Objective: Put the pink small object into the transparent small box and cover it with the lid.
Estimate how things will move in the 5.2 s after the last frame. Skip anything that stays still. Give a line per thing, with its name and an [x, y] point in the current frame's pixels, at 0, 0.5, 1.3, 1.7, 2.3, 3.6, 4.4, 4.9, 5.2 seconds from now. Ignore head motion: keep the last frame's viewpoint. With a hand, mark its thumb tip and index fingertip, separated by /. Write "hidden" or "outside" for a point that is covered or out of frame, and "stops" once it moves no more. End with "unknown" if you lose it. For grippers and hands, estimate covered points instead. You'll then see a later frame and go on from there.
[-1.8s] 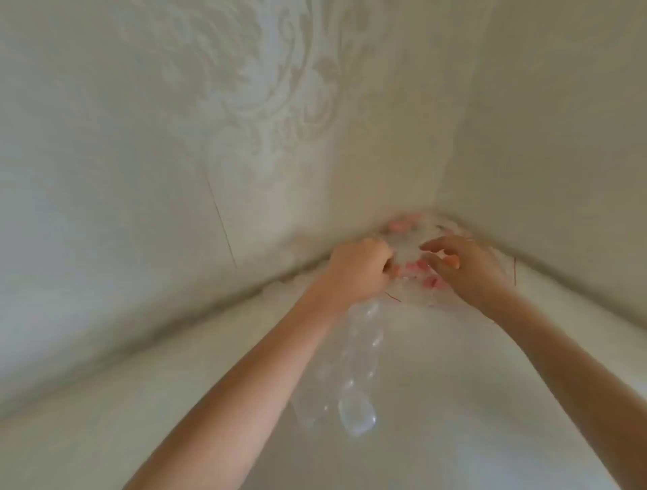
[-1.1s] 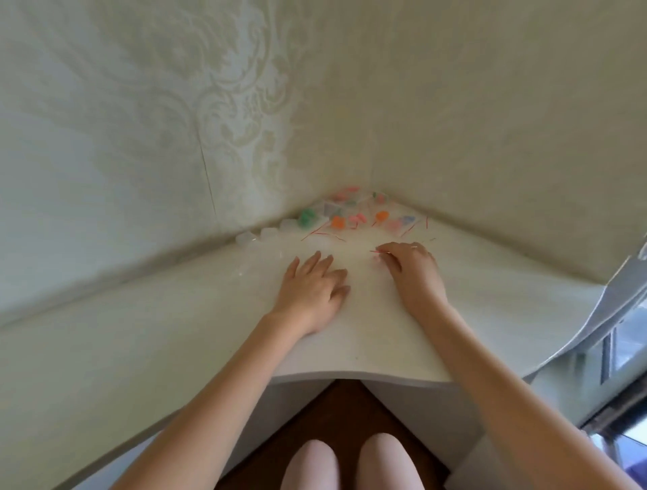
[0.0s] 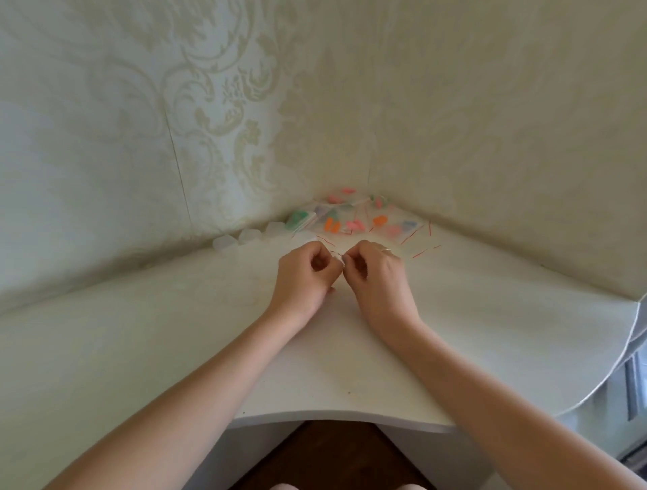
pink earplugs: [332, 289] [340, 271] [343, 250] [333, 239] [335, 257] hidden hidden hidden hidden
clear zip bag with red seal: [339, 270] [337, 260] [352, 249] [347, 251] [346, 263] [72, 298] outside stops
left hand: [334, 259]/[327, 270] [326, 250]/[327, 266] [338, 241]/[335, 256] [328, 244]/[335, 252] [327, 251]/[317, 256] [7, 285]/[36, 277] [259, 298]/[265, 272] [275, 288]/[282, 267] [266, 285]/[274, 277]
right hand: [348, 259]/[349, 269] [347, 258]/[341, 254] [360, 260]/[344, 234] [334, 256]/[331, 230] [329, 260]/[330, 257] [353, 277]/[350, 283] [328, 267]/[306, 275] [309, 242]/[322, 273] [315, 251]/[307, 257]

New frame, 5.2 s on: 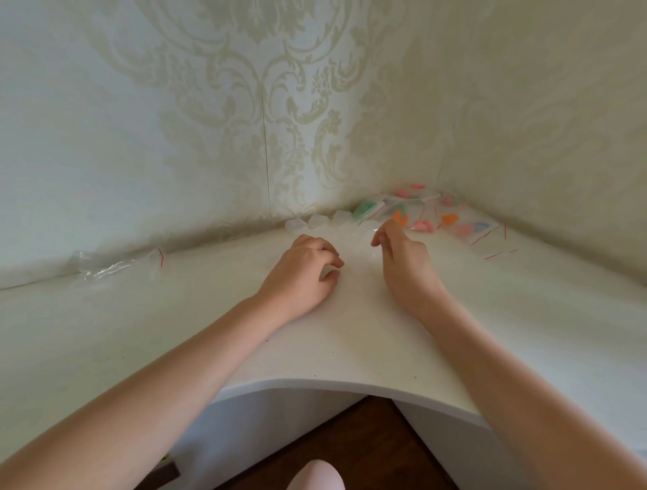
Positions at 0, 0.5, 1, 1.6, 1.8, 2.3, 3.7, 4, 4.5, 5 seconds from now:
pink earplugs: hidden hidden hidden hidden hidden hidden hidden [392, 244] [370, 249] [346, 254]
small transparent lidded box: [333, 267] [345, 241] [340, 238] [337, 244] [340, 243] [341, 252] [352, 252] [339, 230] [344, 243] [351, 255]
left hand: [334, 267]/[342, 260] [333, 230]/[336, 233] [338, 225]/[353, 235] [341, 238]/[348, 232] [344, 235]/[351, 233] [344, 245]/[349, 242] [351, 238]/[366, 253] [338, 222]/[347, 234] [341, 228]/[356, 248] [341, 232]/[364, 250]
right hand: [385, 239]/[376, 244] [345, 249]/[351, 236] [340, 246]/[341, 214] [349, 239]/[337, 225] [369, 240]/[347, 232] [343, 247]/[350, 243] [378, 215]/[362, 232] [392, 231]/[375, 225] [347, 243]/[354, 242] [346, 239]/[341, 238]

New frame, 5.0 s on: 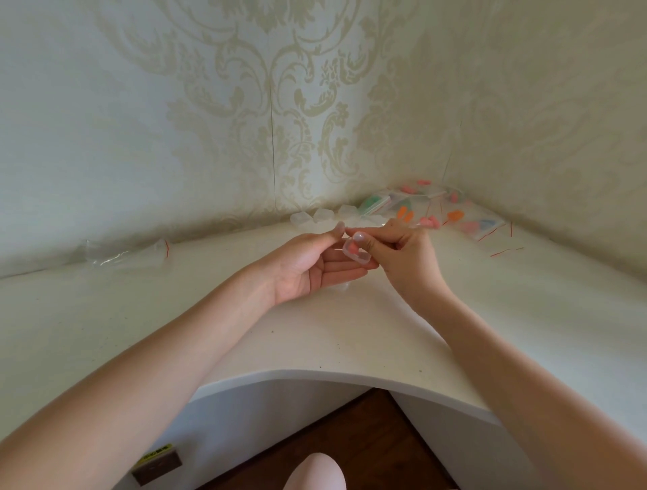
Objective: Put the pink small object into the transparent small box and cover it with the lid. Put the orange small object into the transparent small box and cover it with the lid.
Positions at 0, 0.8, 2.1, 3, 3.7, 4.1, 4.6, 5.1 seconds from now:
pink earplugs: [353, 248] [344, 250] [353, 245] hidden hidden [194, 241] stops
small transparent lidded box: [357, 249] [350, 247] [354, 242] [248, 206] [213, 229] [194, 241] stops
orange earplugs: [455, 215] [455, 215] [455, 215] [455, 215] [455, 215] [455, 215] [455, 215] [432, 224]
clear zip bag with red seal: hidden hidden hidden [456, 216] [456, 216] [456, 216] [456, 216] [444, 210]
left hand: [348, 225]/[371, 243] [350, 241]/[361, 246] [347, 234]/[362, 243] [248, 202]/[252, 199] [196, 236]/[201, 234] [336, 265]/[311, 221] [343, 233]/[333, 192] [367, 253]/[380, 212]
right hand: [352, 233]/[348, 231] [368, 223]/[358, 208] [370, 217]/[371, 199] [377, 224]/[375, 219] [369, 237]/[360, 231] [327, 270]/[337, 219] [370, 229]/[369, 200] [488, 228]/[483, 227]

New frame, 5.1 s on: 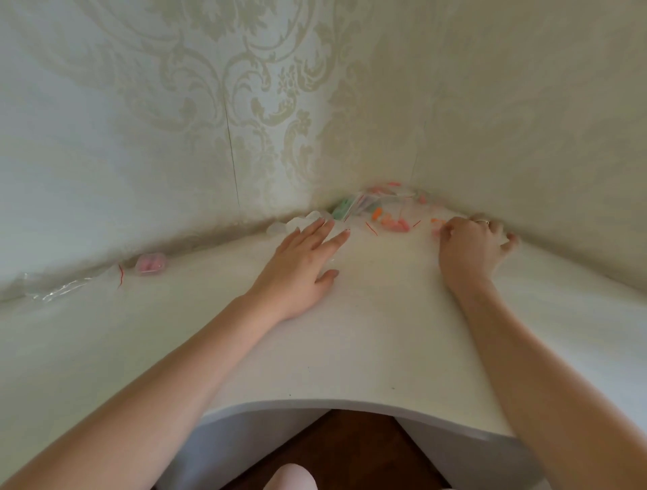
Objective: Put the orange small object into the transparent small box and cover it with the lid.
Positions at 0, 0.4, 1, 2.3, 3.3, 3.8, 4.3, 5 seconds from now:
orange earplugs: [397, 233] [378, 242] [350, 255] hidden [340, 259] [337, 213] [328, 222] [337, 217]
clear zip bag with red seal: [410, 217] [401, 213] [353, 243] [337, 251] [341, 244] [350, 221] [350, 229] [359, 224]
left hand: [337, 265]/[348, 222] [345, 231]/[341, 216] [339, 229]/[330, 228] [327, 225]/[335, 255] [331, 229]/[321, 249] [328, 211]/[321, 232] [317, 216]/[315, 223] [320, 224]/[318, 225]
right hand: [455, 230]/[451, 229] [398, 203]/[394, 200] [351, 233]/[367, 242] [342, 229]/[346, 254] [349, 250]/[330, 258] [336, 230]/[339, 212] [346, 223]/[334, 215] [344, 222]/[339, 207]

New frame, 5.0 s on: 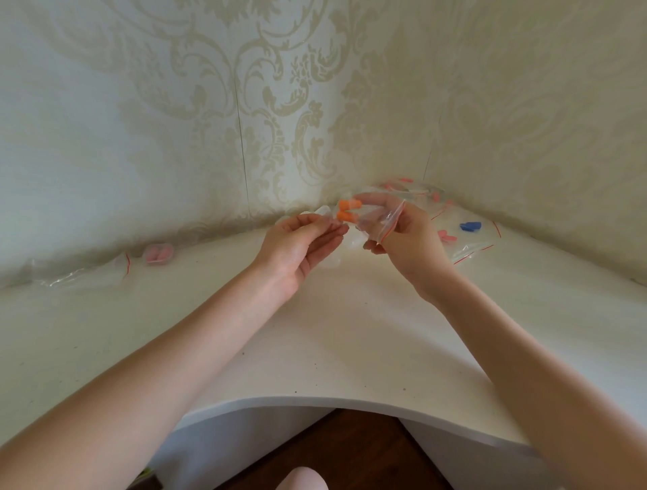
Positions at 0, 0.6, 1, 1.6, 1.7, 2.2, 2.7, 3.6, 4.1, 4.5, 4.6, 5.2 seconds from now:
orange earplugs: [348, 210] [342, 222] [346, 226] [339, 229] [343, 229] [348, 229] [352, 233] [391, 220] hidden hidden hidden hidden
clear zip bag with red seal: [371, 217] [362, 225] [361, 233] [360, 230] [358, 230] [354, 230] [355, 233] [253, 205] [60, 297] stops
left hand: [330, 216]/[328, 218] [329, 217]/[335, 224] [339, 233]/[341, 232] [333, 225]/[332, 221] [333, 227]/[330, 222] [331, 234]/[333, 229] [333, 240]/[343, 237] [218, 199]/[212, 193] [53, 257]/[64, 254] [192, 227]/[200, 216] [276, 240]/[278, 222] [333, 259]/[322, 233]
right hand: [355, 215]/[351, 199] [342, 214]/[345, 218] [343, 230]/[345, 233] [347, 225]/[341, 219] [345, 226]/[338, 208] [353, 235]/[339, 240] [358, 237]/[346, 231] [386, 218]/[369, 219] [368, 241]/[347, 244] [367, 240]/[346, 246] [369, 239]/[349, 247] [379, 236]/[356, 236]

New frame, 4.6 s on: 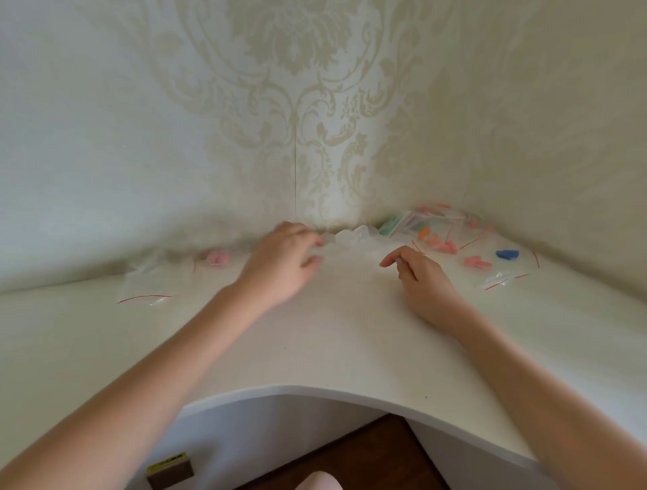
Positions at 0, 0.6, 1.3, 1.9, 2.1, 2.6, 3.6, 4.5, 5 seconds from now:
orange earplugs: hidden hidden [405, 271] [410, 262] [409, 264] [421, 260] [381, 260] [374, 264] [373, 263]
small transparent lidded box: hidden [357, 266] [375, 272] [372, 254] [372, 257] [385, 260] [377, 265] [375, 265] [373, 262]
left hand: [318, 254]/[321, 238] [368, 275]/[359, 251] [383, 286]/[376, 245] [374, 241]/[386, 248] [375, 247]/[383, 258] [377, 260]/[391, 258] [380, 255]/[392, 259] [379, 263]/[389, 266] [372, 250]/[390, 262]
right hand: [403, 259]/[383, 265] [412, 257]/[390, 255] [366, 267]/[379, 267] [372, 249]/[373, 233] [373, 248]/[370, 250] [417, 245]/[400, 245] [381, 267]/[378, 261] [376, 258]/[390, 259] [402, 229]/[375, 249]

